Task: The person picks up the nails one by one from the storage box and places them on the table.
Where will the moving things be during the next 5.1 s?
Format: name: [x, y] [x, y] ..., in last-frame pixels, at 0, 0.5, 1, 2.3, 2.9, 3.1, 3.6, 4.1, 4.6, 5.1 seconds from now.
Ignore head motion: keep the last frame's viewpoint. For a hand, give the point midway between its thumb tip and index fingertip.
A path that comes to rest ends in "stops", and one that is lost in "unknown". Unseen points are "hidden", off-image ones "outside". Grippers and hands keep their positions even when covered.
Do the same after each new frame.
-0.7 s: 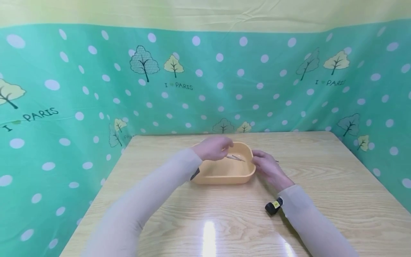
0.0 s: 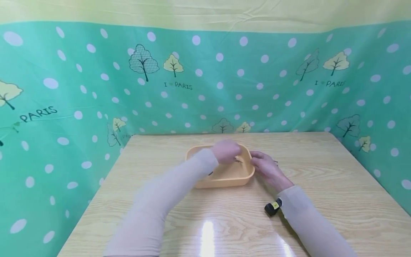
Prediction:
thin metal nail: hidden hidden hidden hidden hidden hidden [219, 155] [204, 160] [190, 164] [179, 165]

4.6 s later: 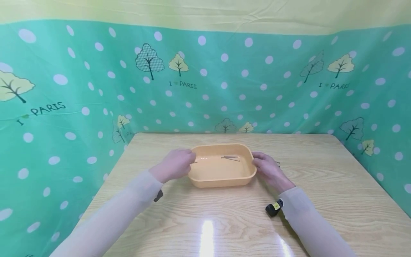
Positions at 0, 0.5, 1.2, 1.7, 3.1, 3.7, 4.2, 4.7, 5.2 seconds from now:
thin metal nail: [193, 163] [182, 163] [179, 166] [177, 167] [173, 167] stops
left hand: [186, 165] [176, 167] [173, 167] [173, 168] [176, 162] [192, 152] [207, 152] [217, 151] [221, 154]

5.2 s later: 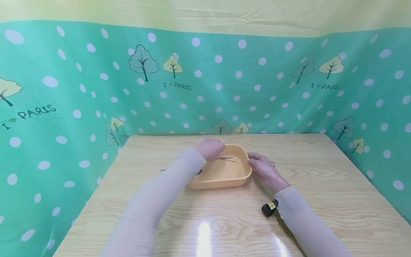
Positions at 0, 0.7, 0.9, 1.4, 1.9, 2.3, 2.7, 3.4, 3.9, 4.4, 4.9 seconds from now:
thin metal nail: [225, 158] hidden hidden hidden hidden hidden hidden [220, 152] [209, 156] [198, 160] [184, 166]
left hand: [216, 155] [222, 158] [222, 159] [223, 160] [223, 160] [223, 159] [222, 158] [212, 154] [201, 158] [188, 162] [176, 169]

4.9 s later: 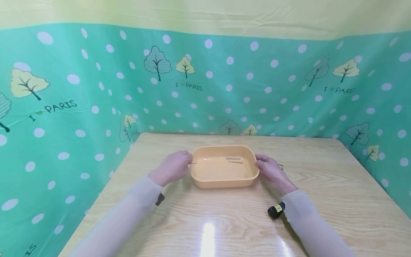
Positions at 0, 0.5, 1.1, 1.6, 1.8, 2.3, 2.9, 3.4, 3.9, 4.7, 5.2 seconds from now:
thin metal nail: [193, 163] [183, 169] [179, 173] [176, 173] stops
left hand: [185, 166] [174, 172] [171, 176] [171, 176] [171, 175] [171, 174] [175, 168] [188, 157] [205, 152] [223, 153] [231, 157]

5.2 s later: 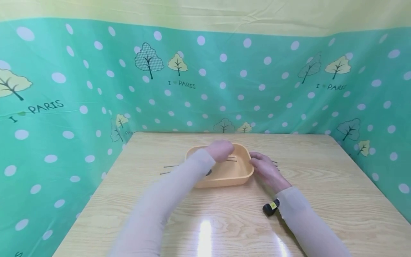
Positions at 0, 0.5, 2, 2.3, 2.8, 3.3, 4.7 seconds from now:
thin metal nail: [231, 161] hidden hidden hidden hidden hidden [219, 159]
left hand: [226, 156] [233, 159] [234, 159] [234, 160] [234, 160] [233, 158] [212, 160]

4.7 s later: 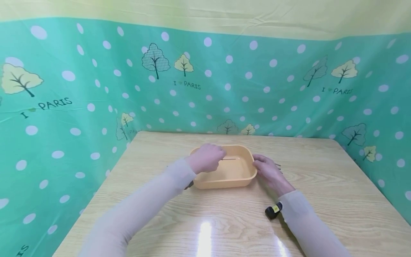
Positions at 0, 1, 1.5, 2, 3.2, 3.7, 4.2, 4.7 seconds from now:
thin metal nail: [223, 160] [194, 166] [182, 169] [177, 172] [176, 174] [173, 174] [173, 174] hidden
left hand: [215, 161] [187, 167] [176, 170] [172, 174] [173, 176] [173, 170] [183, 158] [199, 154]

